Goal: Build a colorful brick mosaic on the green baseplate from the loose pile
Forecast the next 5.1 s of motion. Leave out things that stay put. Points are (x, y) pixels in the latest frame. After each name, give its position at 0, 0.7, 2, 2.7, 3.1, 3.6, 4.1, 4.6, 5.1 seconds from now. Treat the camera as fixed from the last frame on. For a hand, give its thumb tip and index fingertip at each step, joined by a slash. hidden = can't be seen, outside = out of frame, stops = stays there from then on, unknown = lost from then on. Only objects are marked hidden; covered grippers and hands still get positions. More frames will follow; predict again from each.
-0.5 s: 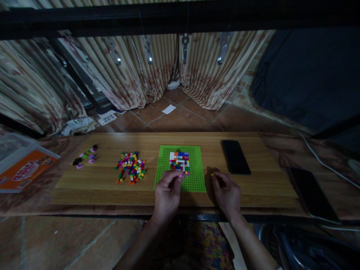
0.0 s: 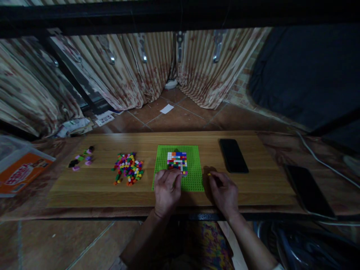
small yellow brick: (209, 175) (187, 178) (175, 173) hidden hidden hidden hidden hidden hidden
left hand: (181, 176)/(183, 174) (179, 179)/(184, 175) (166, 183)/(172, 173) (173, 184)/(178, 172) (178, 187)/(178, 172) (140, 189)/(143, 178) (116, 184)/(118, 177) (117, 181)/(120, 178) (134, 184)/(136, 175)
right hand: (211, 177)/(210, 174) (190, 179)/(186, 171) (178, 175)/(175, 171) (183, 167)/(189, 156) (179, 169)/(184, 157) (185, 170)/(193, 159) (148, 194)/(144, 191) (138, 182)/(135, 184) (157, 188)/(155, 180)

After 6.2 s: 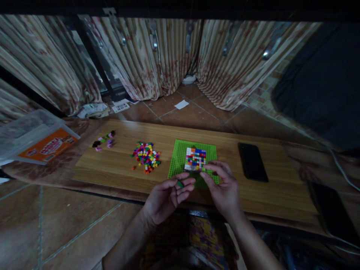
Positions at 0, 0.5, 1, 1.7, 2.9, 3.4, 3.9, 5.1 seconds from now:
left hand: (180, 181)/(188, 175) (178, 179)/(184, 175) (191, 178)/(195, 166) (191, 180)/(196, 165) (134, 174)/(137, 163) stops
right hand: (205, 173)/(203, 168) (196, 170)/(194, 166) (197, 170)/(198, 163) (198, 164)/(206, 156) (144, 174)/(143, 170) (152, 155)/(150, 153) (151, 151)/(146, 148) (151, 161)/(146, 157)

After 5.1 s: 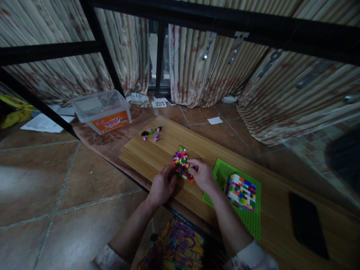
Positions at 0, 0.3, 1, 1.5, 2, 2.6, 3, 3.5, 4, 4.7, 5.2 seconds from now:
small yellow brick: hidden hidden hidden (197, 167) (223, 183) (259, 206) (256, 205) (246, 199) (246, 199) (246, 199) hidden
left hand: (175, 176)/(178, 167) (175, 176)/(178, 167) (175, 176)/(178, 167) (187, 166)/(187, 163) (234, 205)/(229, 203) (247, 200)/(247, 197) (246, 199)/(246, 194) (236, 203)/(238, 194) (238, 203)/(238, 197) (241, 195)/(241, 199) (242, 193)/(241, 198)
right hand: (190, 169)/(186, 163) (188, 167)/(186, 163) (190, 164)/(188, 165) (198, 170)/(194, 163) (228, 210)/(229, 199) (263, 213)/(259, 203) (258, 210)/(256, 200) (258, 210)/(258, 199) (256, 210)/(255, 198) stops

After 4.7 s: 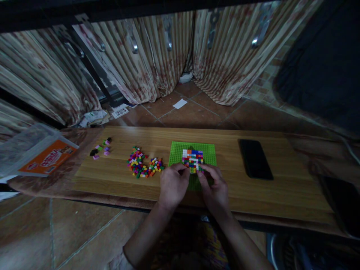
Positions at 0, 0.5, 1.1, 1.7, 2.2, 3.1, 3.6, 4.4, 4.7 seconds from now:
left hand: (188, 169)/(191, 172) (187, 167)/(189, 171) (125, 178)/(128, 176) (131, 169)/(135, 165) (135, 162)/(135, 162) (127, 156)/(131, 153) (130, 159)/(133, 156) (136, 154)/(138, 152) (135, 153)/(137, 153)
right hand: (201, 174)/(199, 166) (201, 174)/(200, 166) (220, 177)/(220, 172) (216, 177)/(218, 174) (215, 176)/(214, 173) stops

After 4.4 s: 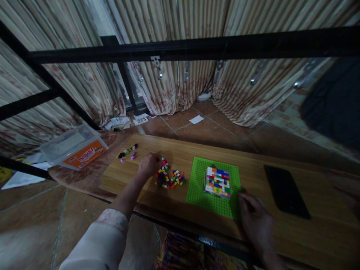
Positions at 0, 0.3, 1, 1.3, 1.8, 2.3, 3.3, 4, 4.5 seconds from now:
small lime green brick: hidden hidden hidden (163, 158) (207, 187) (213, 186) hidden hidden hidden
left hand: (159, 162)/(161, 161) (159, 161)/(160, 162) (161, 164)/(161, 163) (161, 162)/(159, 161) (207, 191)/(209, 187) (213, 191)/(213, 185) (205, 194)/(209, 192) (164, 195)/(166, 190) (161, 193)/(165, 186)
right hand: (241, 199)/(239, 196) (241, 200)/(239, 197) (242, 200)/(239, 196) (242, 199)/(238, 196) (244, 198)/(239, 195) (244, 199)/(239, 195) (214, 183)/(227, 172) (218, 192)/(230, 178) (181, 193)/(177, 190)

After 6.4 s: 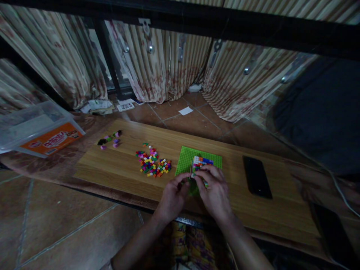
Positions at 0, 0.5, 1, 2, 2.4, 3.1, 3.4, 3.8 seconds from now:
small green brick: hidden hidden hidden hidden hidden (180, 179) (187, 192) (196, 178)
left hand: (190, 183)/(193, 175) (193, 186)/(198, 176) (194, 188)/(196, 174) (181, 188)/(184, 176) (163, 176)/(166, 173) (178, 182)/(180, 181) (186, 197)/(189, 193) (186, 193)/(190, 182)
right hand: (198, 177)/(194, 175) (201, 175)/(201, 170) (201, 173)/(203, 163) (209, 174)/(212, 165) (213, 181)/(213, 176) (194, 190)/(190, 183) (190, 195)/(187, 194) (200, 182)/(196, 180)

